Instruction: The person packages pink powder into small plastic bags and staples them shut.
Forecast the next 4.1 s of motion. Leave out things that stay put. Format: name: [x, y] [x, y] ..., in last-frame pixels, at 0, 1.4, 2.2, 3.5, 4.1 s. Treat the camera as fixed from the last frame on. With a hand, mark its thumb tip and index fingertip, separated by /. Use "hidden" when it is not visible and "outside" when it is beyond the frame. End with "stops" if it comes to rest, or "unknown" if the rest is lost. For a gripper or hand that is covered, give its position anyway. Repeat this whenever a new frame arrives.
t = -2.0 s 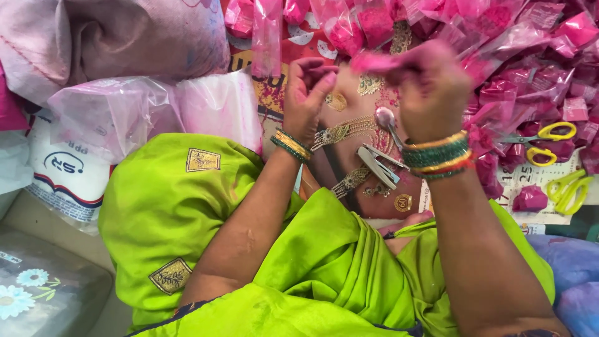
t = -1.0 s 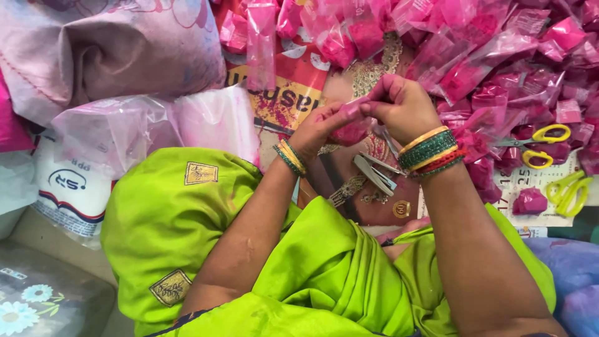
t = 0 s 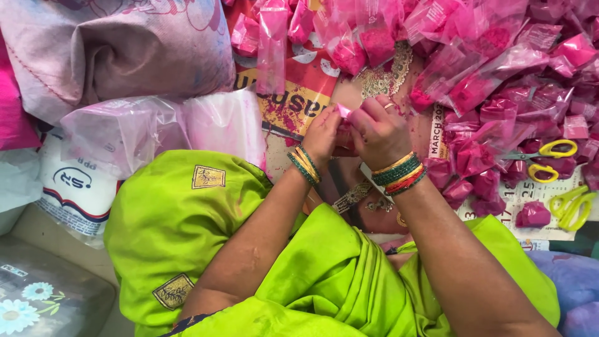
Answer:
small folded packet of pink powder: [344, 124] [346, 113] [355, 113] [351, 121] [351, 118]
left hand: [337, 110]/[348, 112] [341, 101]/[348, 105] [352, 106]/[354, 106] [342, 108]/[346, 99] [346, 107]/[345, 104]
right hand: [355, 122]/[355, 118] [359, 118]/[360, 99] [381, 94]/[375, 88] [365, 116]/[363, 110] [373, 112]/[361, 107]

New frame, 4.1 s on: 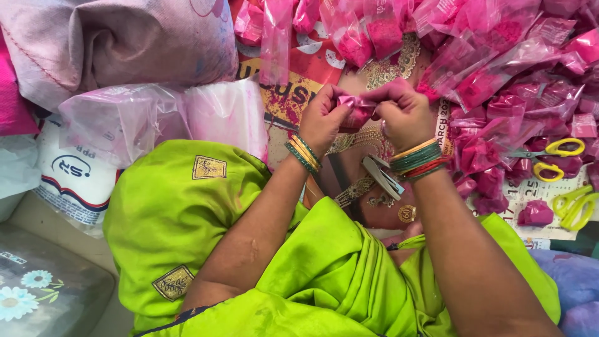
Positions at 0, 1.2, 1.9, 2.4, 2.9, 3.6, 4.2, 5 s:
small folded packet of pink powder: [355, 111] [354, 115] [350, 120] [349, 114] [344, 102] [375, 120] [373, 122] [377, 126]
white and metal stapler: [382, 176] [382, 176] [382, 176] [394, 139] [411, 88] [414, 109] [405, 112] [407, 114]
left hand: [350, 100]/[349, 98] [347, 100]/[349, 100] [347, 103]/[345, 104] [342, 98]/[342, 99] [333, 89]/[333, 88] [373, 118]/[370, 112] [376, 120]/[373, 114] [381, 128]/[379, 120]
right hand: [377, 105]/[365, 100] [366, 105]/[367, 103] [364, 115]/[366, 110] [369, 156]/[373, 153] [441, 73]/[421, 62] [454, 69]/[431, 90] [440, 71]/[420, 90] [449, 69]/[427, 96]

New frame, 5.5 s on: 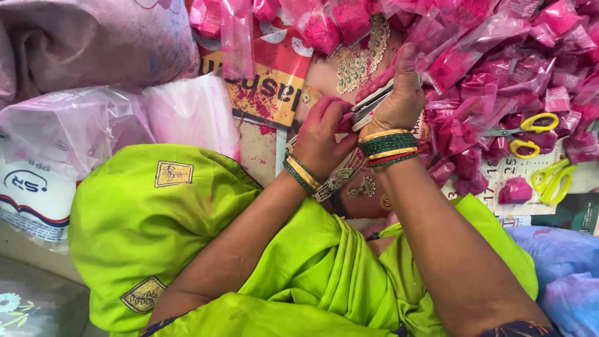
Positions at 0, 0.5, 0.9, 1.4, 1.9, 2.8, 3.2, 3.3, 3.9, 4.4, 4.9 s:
small folded packet of pink powder: [344, 121] [343, 124] [344, 127] [346, 118] [351, 113] [302, 81] [302, 79] [307, 81] [328, 92] [331, 86] [335, 86]
white and metal stapler: [373, 102] [372, 104] [373, 105] [393, 89] [411, 81] [358, 141] [340, 173] [334, 173] stops
left hand: [354, 133]/[349, 106] [353, 132]/[349, 111] [353, 130]/[347, 119] [354, 133]/[350, 102] [352, 120]/[352, 105] [260, 67]/[283, 62] [304, 79]/[292, 63] [309, 79]/[298, 69] [329, 97]/[328, 83] [321, 89]/[324, 85] [325, 94]/[325, 91]
right hand: [414, 47]/[390, 84] [406, 49]/[386, 82] [402, 50]/[387, 77] [449, 39]/[425, 44] [475, 39]/[435, 62] [327, 108]/[345, 110] [313, 159]/[331, 138] [334, 125]/[343, 112] [328, 105]/[335, 86] [334, 100]/[341, 75] [339, 96]/[336, 82]

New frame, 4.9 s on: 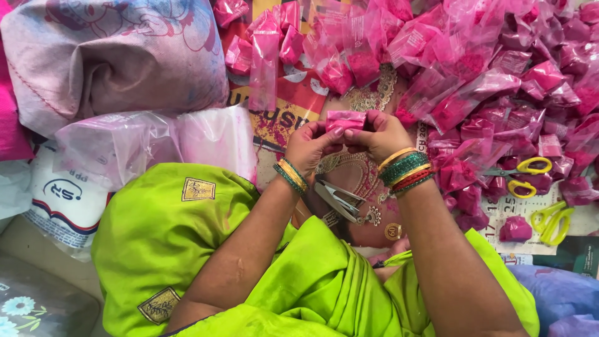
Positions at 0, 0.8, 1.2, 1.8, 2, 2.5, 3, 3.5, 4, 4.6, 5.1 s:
small folded packet of pink powder: [344, 123] [345, 124] [347, 135] [277, 45] [249, 9] stops
clear bag of pink powder: [463, 102] [463, 102] [463, 102] [463, 102] [463, 102] [463, 102] [463, 102] [463, 102] [463, 102] [480, 88] [491, 89]
left hand: [336, 129]/[336, 126] [334, 124]/[335, 121] [337, 127]/[337, 128] [267, 81]/[248, 67] [273, 97]/[259, 93] [313, 104]/[302, 92] [331, 125]/[328, 125] [328, 117]/[327, 113] [329, 114]/[328, 111] [330, 115]/[328, 111] [337, 120]/[334, 116]
right hand: [349, 131]/[346, 119] [349, 136]/[347, 125] [344, 141]/[344, 128] [354, 125]/[352, 125] [351, 131]/[349, 129] [344, 145]/[350, 139] [342, 158]/[343, 141] [338, 167]/[342, 158] [320, 180]/[329, 167] [438, 94]/[480, 72] [476, 90]/[495, 75]

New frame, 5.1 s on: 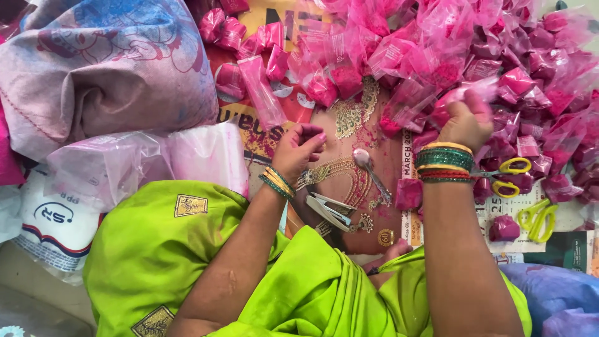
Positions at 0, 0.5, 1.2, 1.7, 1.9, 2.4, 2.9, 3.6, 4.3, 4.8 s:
clear bag of pink powder: [461, 99] [336, 117] [335, 136] [332, 139] [343, 133] [350, 137] [360, 136] [334, 150] [337, 149] [343, 161]
left hand: [321, 135]/[319, 131] [334, 150]/[317, 110] [339, 153]/[332, 136] [339, 155]/[329, 134] [328, 144]/[327, 122] [323, 143]/[325, 144] [327, 145]/[329, 147] [315, 149]/[315, 123] [338, 176]/[336, 135] [340, 184]/[347, 155]
right hand: [450, 100]/[466, 86] [368, 116]/[362, 104] [354, 130]/[366, 108] [336, 140]/[344, 126] [359, 125]/[352, 123] [356, 132]/[352, 129] [378, 113]/[368, 123] [331, 150]/[343, 152] [333, 148]/[335, 145] [369, 162]/[360, 146]

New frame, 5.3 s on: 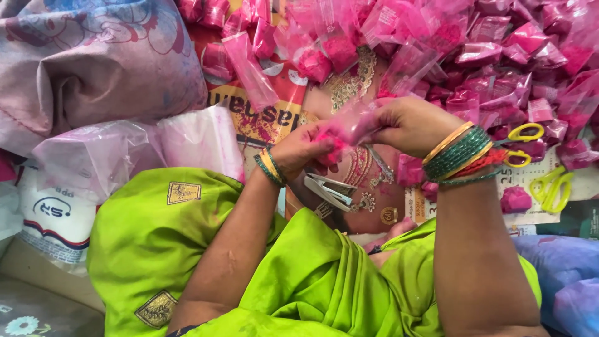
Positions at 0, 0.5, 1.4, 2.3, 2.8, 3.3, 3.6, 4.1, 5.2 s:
clear bag of pink powder: [341, 133] [321, 103] [311, 99] [318, 104] [320, 108] [327, 119] [327, 120] stops
clear bag with a little pink powder: [404, 71] [404, 71] [388, 73] [399, 24] [378, 76] [415, 65] hidden [367, 85] [322, 104]
left hand: [333, 141]/[343, 138] [332, 134]/[325, 106] [313, 123]/[314, 100] [326, 138]/[320, 103] [327, 142]/[324, 106] [330, 150]/[334, 114] stops
right hand: [367, 142]/[356, 139] [441, 82]/[446, 75] [390, 96]/[409, 89] [418, 59]/[417, 37] [429, 83]/[431, 59] [436, 76]/[433, 50] [435, 79]/[440, 37] [430, 83]/[428, 42] [410, 89]/[428, 46]

